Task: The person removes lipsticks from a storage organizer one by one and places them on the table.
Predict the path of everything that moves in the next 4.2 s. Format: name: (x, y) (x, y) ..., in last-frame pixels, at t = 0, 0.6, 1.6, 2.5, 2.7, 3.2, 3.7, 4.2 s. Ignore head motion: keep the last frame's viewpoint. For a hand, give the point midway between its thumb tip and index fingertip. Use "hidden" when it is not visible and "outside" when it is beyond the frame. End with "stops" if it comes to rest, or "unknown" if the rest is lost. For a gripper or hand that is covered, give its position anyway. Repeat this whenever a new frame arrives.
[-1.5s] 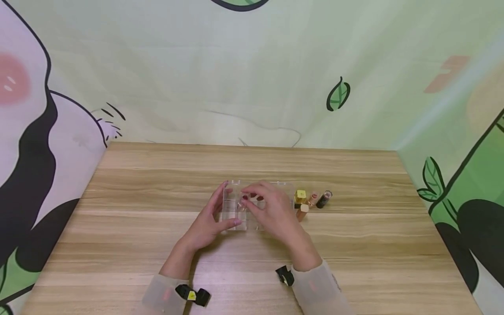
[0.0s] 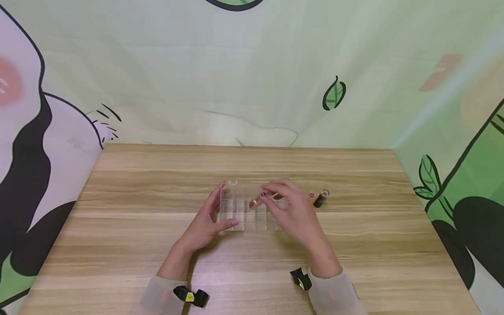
clear and rose-gold lipstick tube: (258, 199) (272, 195) (298, 188) (317, 191) (318, 195) (317, 202) (312, 209) hidden
right hand: (258, 191) (272, 186) (298, 181) (314, 182) (316, 184) (312, 196) (306, 201) unknown

